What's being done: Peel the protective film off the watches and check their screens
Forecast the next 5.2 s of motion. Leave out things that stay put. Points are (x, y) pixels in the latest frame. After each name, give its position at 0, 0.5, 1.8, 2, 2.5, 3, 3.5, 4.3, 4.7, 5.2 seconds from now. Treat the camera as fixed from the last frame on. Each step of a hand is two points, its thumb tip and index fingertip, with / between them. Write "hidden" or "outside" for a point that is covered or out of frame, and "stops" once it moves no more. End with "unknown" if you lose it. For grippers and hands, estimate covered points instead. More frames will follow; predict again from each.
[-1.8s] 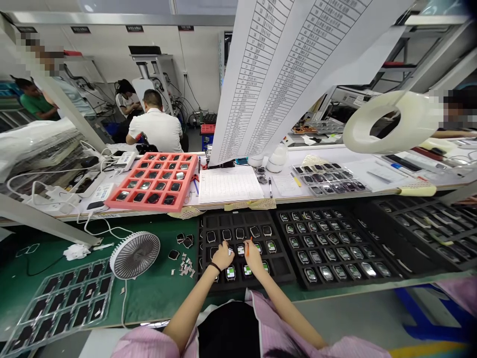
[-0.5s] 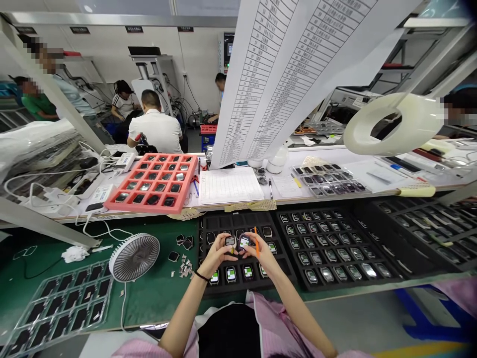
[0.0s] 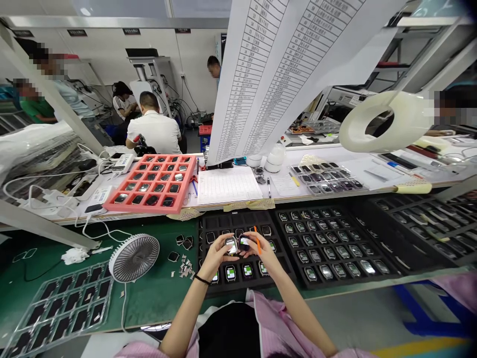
light-cased smartwatch: (231, 245) (229, 244) (224, 241) (226, 239) (223, 238) (225, 242) (225, 240) (227, 245) (225, 241) (226, 246)
left hand: (233, 243)/(234, 234) (233, 242)/(232, 235) (231, 250)/(225, 224) (230, 242)/(228, 225) (225, 238)/(226, 226) (223, 235)/(228, 229) (230, 242)/(227, 226) (226, 236)/(232, 233) (229, 242)/(228, 227) (229, 239)/(232, 235)
right hand: (246, 239)/(244, 235) (247, 242)/(244, 236) (248, 249)/(249, 231) (246, 244)/(246, 230) (245, 244)/(244, 231) (246, 240)/(246, 233) (245, 244)/(244, 231) (248, 237)/(246, 235) (244, 244)/(246, 232) (246, 238)/(246, 234)

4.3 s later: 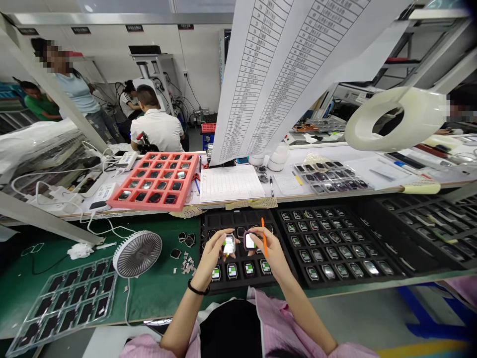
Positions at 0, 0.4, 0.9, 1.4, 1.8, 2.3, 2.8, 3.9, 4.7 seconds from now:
left hand: (228, 234)/(234, 231) (231, 240)/(230, 225) (232, 237)/(234, 233) (232, 234)/(233, 235) (229, 239)/(228, 225) (232, 239)/(230, 226) (229, 240)/(226, 223) (235, 240)/(233, 227) (238, 248)/(230, 225)
right hand: (250, 235)/(248, 233) (246, 242)/(248, 230) (249, 236)/(248, 232) (250, 234)/(247, 234) (246, 242)/(247, 229) (247, 235)/(248, 233) (246, 242)/(247, 230) stops

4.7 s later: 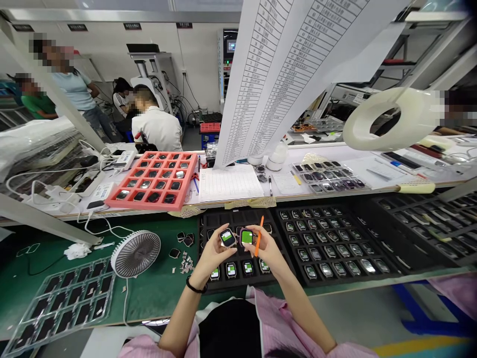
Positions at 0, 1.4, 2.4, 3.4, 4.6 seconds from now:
orange plastic pry stick: (259, 237) (259, 238) (259, 250) (256, 252) (288, 258)
light-cased smartwatch: (227, 237) (240, 243) (240, 254) (241, 258) (237, 252)
purple-cased smartwatch: (247, 237) (248, 242) (246, 250) (249, 253) (245, 247)
left hand: (237, 247)/(229, 224) (242, 252)/(249, 232) (253, 266)/(245, 239) (254, 266)/(251, 245) (248, 261)/(242, 237)
right hand: (244, 244)/(246, 230) (248, 234)/(245, 232) (250, 248)/(240, 239) (247, 259)/(238, 242) (289, 244)/(266, 260)

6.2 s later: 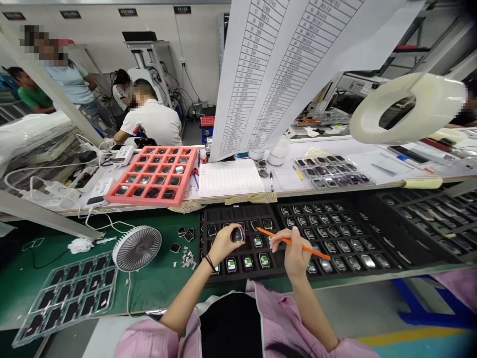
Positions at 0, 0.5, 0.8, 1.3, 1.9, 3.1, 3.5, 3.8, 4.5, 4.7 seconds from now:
orange plastic pry stick: (293, 243) (288, 242) (281, 234) (277, 234) (277, 231) (291, 232) (289, 233) (289, 232) (317, 215) (308, 211)
silver-cased smartwatch: (257, 241) (257, 241) (257, 241) (257, 241) (260, 239) (256, 233) (254, 232) (254, 233) (270, 214) (263, 209)
silver-cased smartwatch: (273, 242) (273, 242) (273, 242) (273, 235) (274, 233) (277, 231) (277, 232) (278, 232) (317, 205) (308, 200)
left hand: (244, 244)/(244, 229) (239, 247)/(241, 234) (241, 246)/(243, 236) (258, 236)/(256, 234) (257, 236)/(261, 238) (258, 230)/(259, 223) (256, 229)/(257, 221) (255, 228)/(258, 223) (277, 224)/(268, 198) (270, 215)/(260, 196)
right hand: (293, 231)/(271, 243) (284, 231)/(273, 233) (274, 234)/(271, 233) (273, 232)/(270, 232) (273, 232)/(270, 233) (277, 229)/(274, 226) (275, 234)/(273, 226) (275, 232)/(273, 226) (305, 214)/(298, 212) (295, 215)/(291, 208)

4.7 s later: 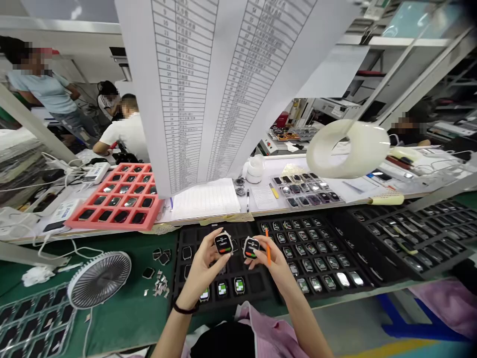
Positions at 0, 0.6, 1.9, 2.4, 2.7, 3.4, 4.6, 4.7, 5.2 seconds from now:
orange plastic pry stick: (268, 246) (214, 258) (240, 274) (231, 261) stops
silver-cased smartwatch: (224, 244) (182, 250) (206, 276) (203, 265) (199, 266) stops
silver-cased smartwatch: (252, 248) (201, 253) (224, 279) (219, 265) (219, 266) (215, 266) (216, 267) (215, 267) (220, 269)
left hand: (228, 252)/(222, 229) (181, 254)/(185, 236) (205, 271)/(210, 264) (207, 273)/(207, 254) (204, 265)/(204, 258) (202, 268)/(205, 254) (195, 264)/(202, 254) stops
right hand: (255, 249)/(253, 241) (200, 260)/(207, 247) (227, 275)/(227, 268) (215, 272)/(221, 259) (214, 267)/(221, 259) (216, 271)/(219, 258) (218, 274)/(219, 258) (216, 276)/(219, 258) (218, 272)/(222, 258)

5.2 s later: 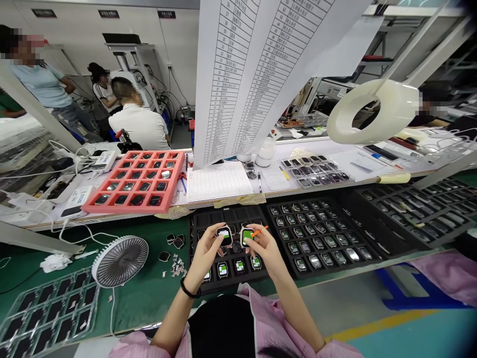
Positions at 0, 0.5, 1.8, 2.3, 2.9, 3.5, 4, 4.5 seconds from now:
orange plastic pry stick: (259, 231) (260, 231) (252, 247) (253, 246) (282, 237) (287, 256) (283, 253) (282, 255)
silver-cased smartwatch: (224, 235) (224, 236) (236, 252) (235, 248) (234, 243) (236, 250) stops
silver-cased smartwatch: (247, 237) (248, 236) (245, 252) (247, 253) (240, 242) (244, 247) stops
left hand: (224, 233)/(225, 224) (224, 235)/(225, 224) (240, 257)/(243, 240) unknown
right hand: (246, 238)/(247, 229) (245, 241)/(248, 228) (248, 263)/(236, 244) (244, 273)/(237, 246) (284, 235)/(262, 229) (289, 251)/(267, 253) (276, 245)/(259, 251) (272, 247)/(256, 254)

